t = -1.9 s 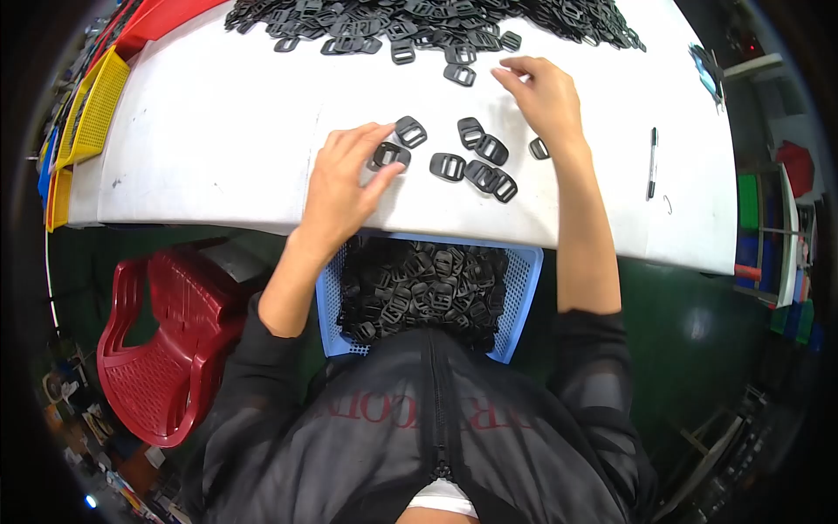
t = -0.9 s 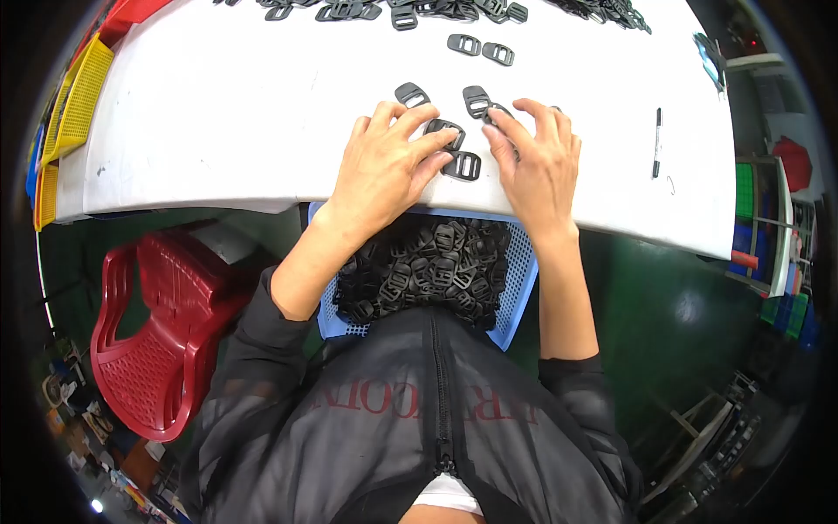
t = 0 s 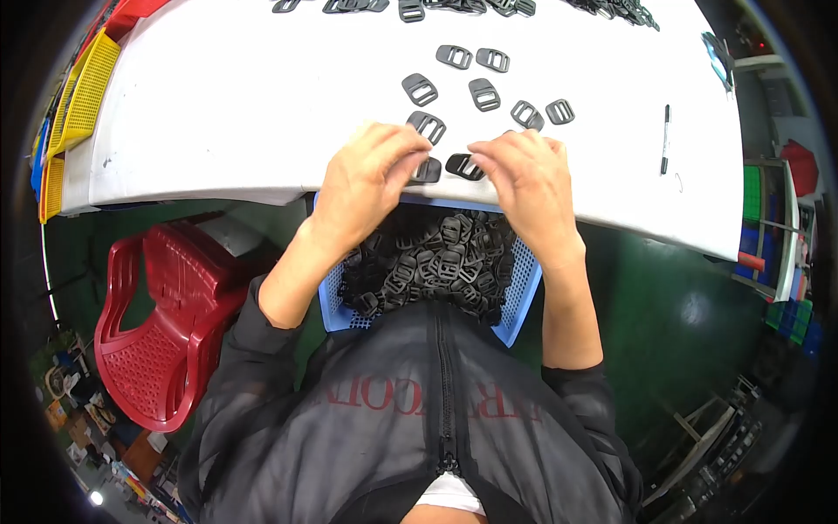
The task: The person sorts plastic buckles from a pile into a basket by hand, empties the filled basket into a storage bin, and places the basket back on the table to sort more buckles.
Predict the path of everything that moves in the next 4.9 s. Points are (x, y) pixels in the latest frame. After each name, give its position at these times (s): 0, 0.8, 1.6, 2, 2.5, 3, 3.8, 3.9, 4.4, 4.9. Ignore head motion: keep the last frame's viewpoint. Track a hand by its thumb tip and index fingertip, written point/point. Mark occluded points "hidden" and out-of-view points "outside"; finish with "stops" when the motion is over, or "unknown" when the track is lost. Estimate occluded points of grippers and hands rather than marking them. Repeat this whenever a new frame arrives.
black plastic buckle: (484, 94) (484, 94) (484, 94) (484, 94) (491, 71) hidden hidden hidden hidden hidden
black plastic buckle: (492, 59) (492, 59) (492, 42) (513, 76) (507, 76) hidden hidden hidden hidden hidden
black plastic buckle: hidden hidden hidden hidden hidden hidden hidden (439, 93) (450, 159) (446, 158)
left hand: (415, 157)/(429, 137) (415, 95)/(425, 78) (445, 37)/(449, 23) (399, 45)/(406, 40) (470, 80)/(479, 50) (397, 108)/(415, 87) (432, 92)/(444, 45) (396, 92)/(408, 47) (433, 156)/(445, 133) (406, 105)/(412, 88)
right hand: (479, 163)/(476, 150) (533, 123)/(539, 112) (497, 57)/(496, 41) (558, 122)/(556, 102) (516, 71)/(516, 64) (523, 134)/(521, 122) (535, 68)/(533, 51) (559, 84)/(559, 66) (493, 103)/(490, 88) (445, 77)/(442, 62)

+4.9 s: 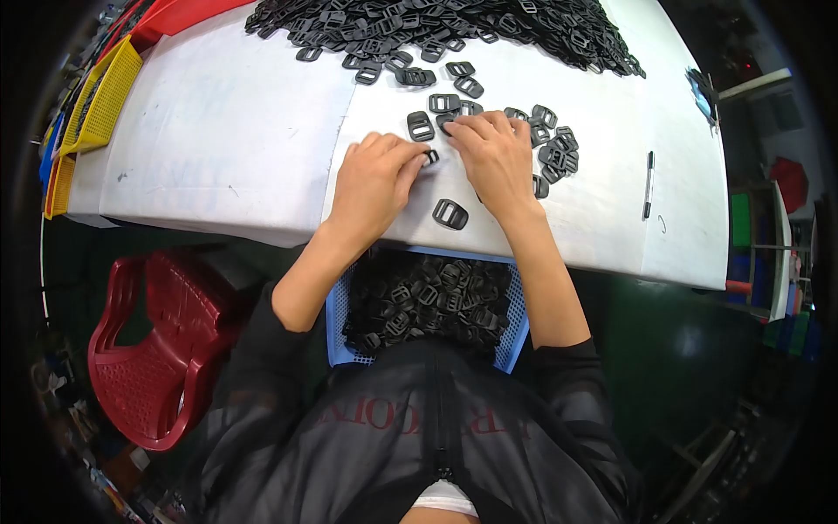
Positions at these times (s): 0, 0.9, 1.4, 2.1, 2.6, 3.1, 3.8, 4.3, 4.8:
black plastic buckle: (429, 157) (406, 181) (406, 181) (406, 181) (418, 208) stops
black plastic buckle: (420, 126) (420, 126) (420, 126) (412, 147) (414, 145) (414, 145) (445, 155) stops
black plastic buckle: hidden (439, 106) (437, 139) (435, 137) (444, 136) (444, 136) (443, 148) (443, 155) (458, 146)
black plastic buckle: hidden (467, 164) (467, 164) (467, 164) (467, 164) (475, 171) (445, 194) stops
black plastic buckle: hidden (483, 184) (483, 184) (483, 184) (483, 184) (493, 205) (488, 210) stops
black plastic buckle: hidden hidden hidden (463, 112) (463, 112) (463, 112) (464, 111) (475, 118) (486, 126)
black plastic buckle: hidden hidden (421, 110) (421, 110) (421, 110) (421, 110) (421, 110) (416, 109) (400, 134)
black plastic buckle: hidden hidden (413, 75) (395, 95) stops
black plastic buckle: hidden hidden (454, 59) (508, 86) stops
left hand: (418, 165)/(423, 149) (418, 91)/(420, 75) (407, 85)/(409, 71) (409, 154)/(410, 139) (405, 202)/(412, 188) (469, 179)/(470, 163) (443, 142)/(445, 131) (422, 171)/(420, 144) (391, 115)/(394, 98)
right hand: (452, 140)/(450, 126) (443, 118)/(444, 105) (456, 69)/(459, 61) (454, 143)/(443, 128) (454, 212)/(459, 200) (501, 210)/(500, 197) (466, 120)/(471, 105) (435, 116)/(428, 99) (518, 114)/(515, 105)

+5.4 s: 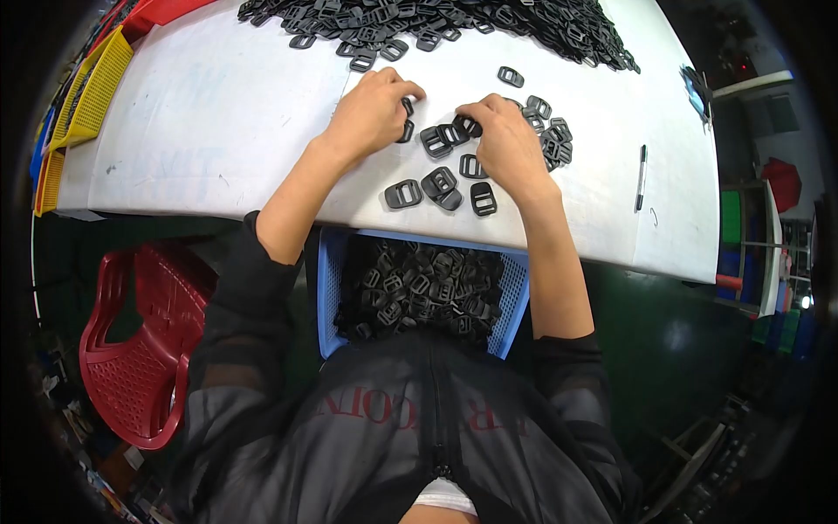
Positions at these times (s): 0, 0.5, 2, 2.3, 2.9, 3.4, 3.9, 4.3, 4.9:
black plastic buckle: hidden hidden (466, 165) (453, 149) (432, 202) stops
black plastic buckle: hidden (552, 188) (513, 202) stops
black plastic buckle: hidden hidden hidden hidden (560, 132) (505, 116) stops
black plastic buckle: hidden hidden hidden (544, 107) (544, 107) (541, 106) (511, 103) stops
left hand: (395, 105)/(418, 97) (466, 156)/(490, 150) (441, 343)/outside (256, 477)/outside (293, 489)/outside (576, 518)/(608, 496) (512, 458)/(515, 458) (429, 185)/(406, 196) (458, 142)/(463, 124)
right hand: (487, 133)/(463, 113) (549, 210)/(534, 180) (494, 115)/(491, 92) (464, 166)/(460, 158) (545, 140)/(551, 126) (544, 103)/(540, 94) (570, 160)/(572, 148) (537, 197)/(540, 177) (495, 165)/(494, 149)

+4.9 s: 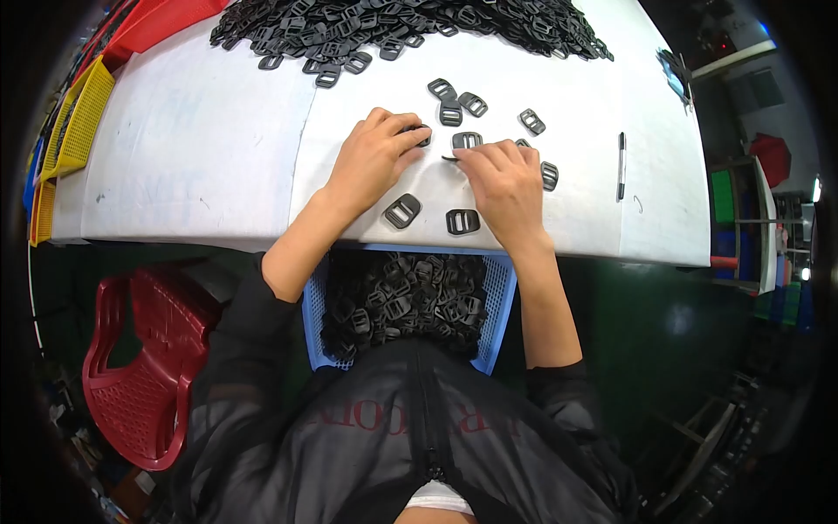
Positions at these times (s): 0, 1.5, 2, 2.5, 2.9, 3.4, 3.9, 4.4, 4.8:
black plastic buckle: (452, 159) (471, 197) (471, 197) (471, 197) (471, 197) hidden hidden hidden hidden
black plastic buckle: (473, 103) (440, 88) (432, 85) (432, 85) (432, 85) hidden hidden hidden hidden
black plastic buckle: (532, 122) (532, 122) (532, 122) (532, 122) (511, 131) hidden hidden hidden hidden
black plastic buckle: (522, 145) (500, 149) (497, 145) (497, 145) (497, 145) hidden hidden hidden hidden
left hand: (424, 148)/(426, 130) (435, 73)/(437, 66) (404, 65)/(409, 59) (414, 74)/(421, 68) (423, 76)/(428, 70) (431, 202)/(443, 173) (279, 53)/(261, 47) (425, 80)/(425, 63) (395, 147)/(405, 124)
right hand: (462, 168)/(459, 152) (509, 147)/(511, 131) (550, 146)/(566, 144) (559, 139)/(558, 129) (529, 113)/(528, 108) (453, 219)/(456, 176) (469, 165)/(470, 134) (444, 106)/(459, 72) (507, 181)/(512, 157)

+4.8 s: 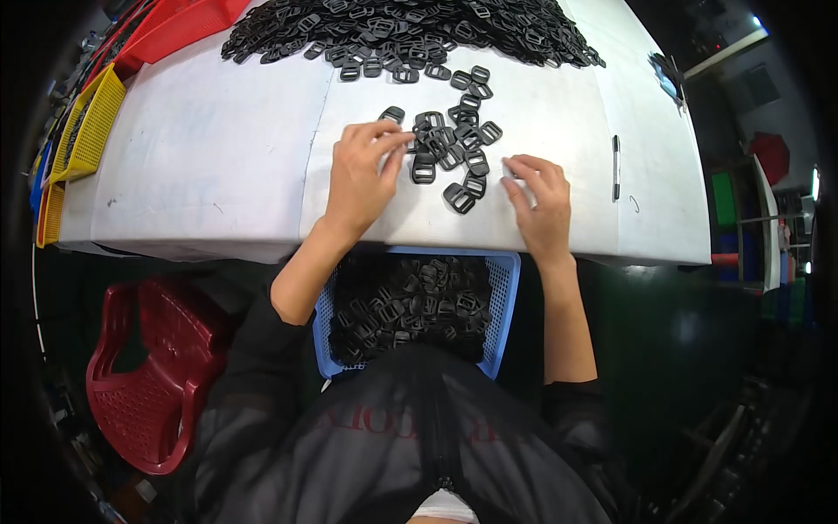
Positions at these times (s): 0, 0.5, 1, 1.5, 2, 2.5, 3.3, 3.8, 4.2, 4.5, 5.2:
black plastic buckle: (423, 168) (423, 168) (423, 168) (423, 168) (423, 168) (419, 200) stops
black plastic buckle: hidden hidden (409, 170) (400, 185) stops
black plastic buckle: (474, 185) (473, 184) (474, 184) (474, 184) (474, 184) (474, 184) (474, 184) (474, 184) (470, 187) (472, 205) (472, 205)
black plastic buckle: hidden hidden (504, 159) (509, 161) (515, 163) (521, 165) (521, 165) (521, 165) (503, 183) (503, 219) (503, 219)
black plastic buckle: hidden hidden hidden hidden hidden hidden hidden (525, 167) (519, 166) (540, 174) (542, 178)
left hand: (400, 154)/(408, 132) (434, 171)/(436, 144) (396, 173)/(405, 162) (409, 142)/(423, 127) (401, 161)/(402, 145) (418, 178)/(426, 166) (465, 123)/(452, 105) (471, 186)/(478, 165) (466, 201)/(474, 182) (441, 216)/(453, 192) (459, 197)/(448, 176)
right hand: (505, 183)/(508, 160) (475, 185)/(480, 167) (516, 161)/(515, 153) (466, 148)/(469, 132) (446, 96)/(449, 96) (483, 174)/(461, 155) (473, 111)/(470, 98) (527, 128)/(528, 120) (522, 163)/(529, 142) (517, 197)/(524, 179) (530, 187)/(540, 173)

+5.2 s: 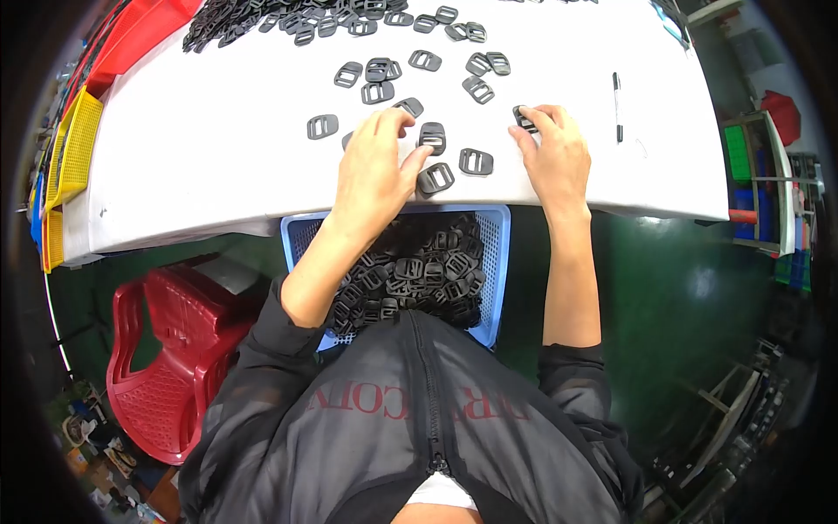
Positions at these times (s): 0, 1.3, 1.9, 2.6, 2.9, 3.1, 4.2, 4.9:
black plastic buckle: (435, 178) (435, 178) (435, 178) (435, 178) (435, 178) (435, 178) (448, 188) (424, 175)
black plastic buckle: (409, 109) (409, 109) (409, 107) (410, 106) (419, 122) (416, 117) (394, 121) (398, 121)
black plastic buckle: (525, 118) hidden hidden (512, 132) (507, 133) (505, 134) (505, 134) hidden
black plastic buckle: (478, 89) (478, 89) (478, 89) (478, 89) (475, 83) (496, 100) hidden hidden
left hand: (424, 147)/(409, 126) (451, 106)/(459, 125) (420, 115)/(424, 120) (411, 113)/(408, 95) (414, 116)/(414, 106) (415, 124)/(415, 104) (431, 194)/(437, 172) (364, 154)/(364, 132)
right hand: (513, 129)/(524, 113) (461, 55)/(464, 41) (421, 71)/(435, 38) (515, 124)/(517, 114) (477, 91)/(480, 81) (498, 91)/(502, 81) (409, 101)/(405, 93) (391, 125)/(390, 108)

